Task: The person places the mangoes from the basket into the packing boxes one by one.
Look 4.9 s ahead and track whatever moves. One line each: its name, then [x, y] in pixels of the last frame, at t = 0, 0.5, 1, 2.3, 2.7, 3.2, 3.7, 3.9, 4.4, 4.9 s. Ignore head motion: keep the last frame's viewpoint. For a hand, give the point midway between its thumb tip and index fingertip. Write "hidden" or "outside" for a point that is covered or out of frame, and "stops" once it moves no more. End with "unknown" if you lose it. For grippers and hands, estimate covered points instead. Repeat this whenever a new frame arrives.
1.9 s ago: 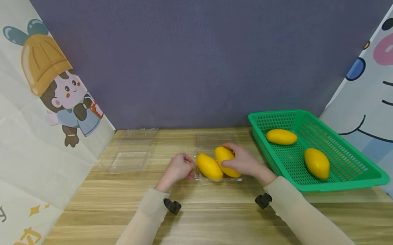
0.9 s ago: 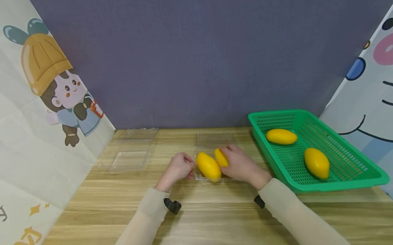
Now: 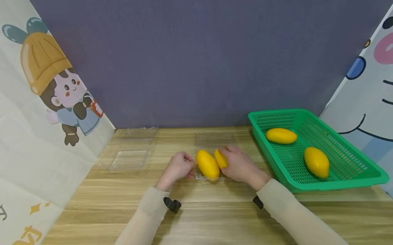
left hand: [196, 164] [196, 164] [196, 164] [194, 165] [194, 165] [193, 165] [192, 161] [192, 156] [195, 149] [195, 147]
right hand: [223, 160] [222, 160] [223, 157] [235, 145] stops

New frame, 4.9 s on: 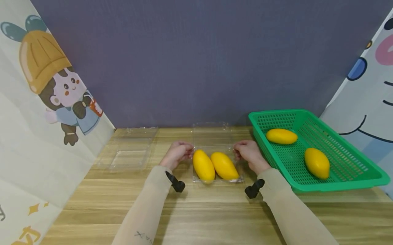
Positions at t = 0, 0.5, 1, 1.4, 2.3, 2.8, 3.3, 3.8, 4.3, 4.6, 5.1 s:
left hand: [195, 147] [192, 145] [191, 140] [190, 135] [190, 145] [191, 151] [191, 157] [191, 161] [191, 163] [191, 162] [191, 169]
right hand: [236, 147] [237, 143] [239, 137] [242, 133] [244, 143] [242, 151] [241, 156] [241, 159] stops

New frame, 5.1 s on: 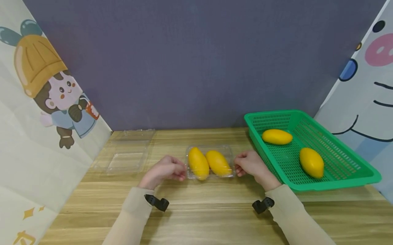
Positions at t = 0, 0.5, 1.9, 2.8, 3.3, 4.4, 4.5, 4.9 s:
right hand: [237, 162] [236, 166] [235, 178] stops

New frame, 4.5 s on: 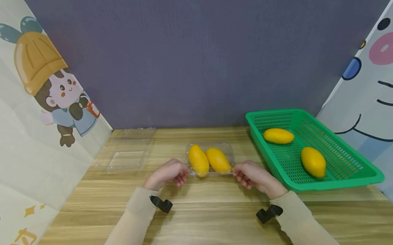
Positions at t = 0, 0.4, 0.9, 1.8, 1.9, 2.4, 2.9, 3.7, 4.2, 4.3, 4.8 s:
yellow mango: [219, 161] [219, 160] [219, 159] [216, 157] [216, 156] [214, 154] hidden hidden hidden hidden [205, 144]
yellow mango: [198, 161] [199, 159] [202, 159] [195, 154] [195, 154] [193, 152] hidden hidden hidden hidden [185, 142]
clear plastic clamshell box: [210, 160] [210, 159] [210, 158] [207, 156] [207, 156] [205, 154] hidden hidden hidden hidden [197, 144]
left hand: [189, 177] [187, 164] [213, 161] unknown
right hand: [236, 176] [236, 175] [236, 174] [235, 173] [235, 172] [232, 161] [235, 147] [256, 134] [266, 122] [267, 121] [271, 119]

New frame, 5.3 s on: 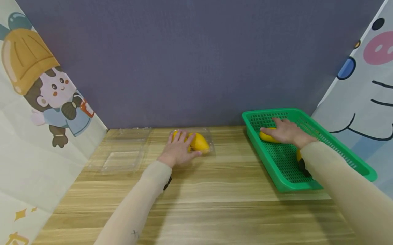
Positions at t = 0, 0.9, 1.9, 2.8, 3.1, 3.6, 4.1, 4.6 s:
yellow mango: [198, 142] [193, 137] [193, 136] hidden hidden [193, 137] stops
yellow mango: [179, 139] [175, 135] [174, 135] hidden hidden [174, 134] stops
clear plastic clamshell box: [190, 141] [186, 136] [185, 136] hidden hidden [185, 135] stops
right hand: [271, 123] [272, 129] [277, 135] [277, 140] [277, 141] [276, 141] [278, 136] [277, 133]

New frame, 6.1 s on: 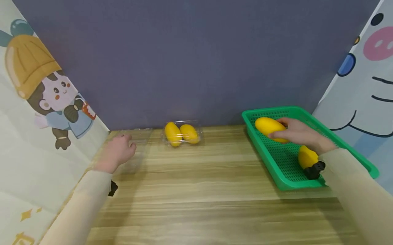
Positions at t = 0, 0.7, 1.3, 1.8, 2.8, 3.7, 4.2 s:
clear plastic clamshell box: [123, 150] [123, 150] [125, 153] [129, 156] [140, 162] [137, 174] [139, 179]
left hand: [132, 141] [97, 158] [97, 160] [103, 163] [112, 171] [107, 186] [109, 190]

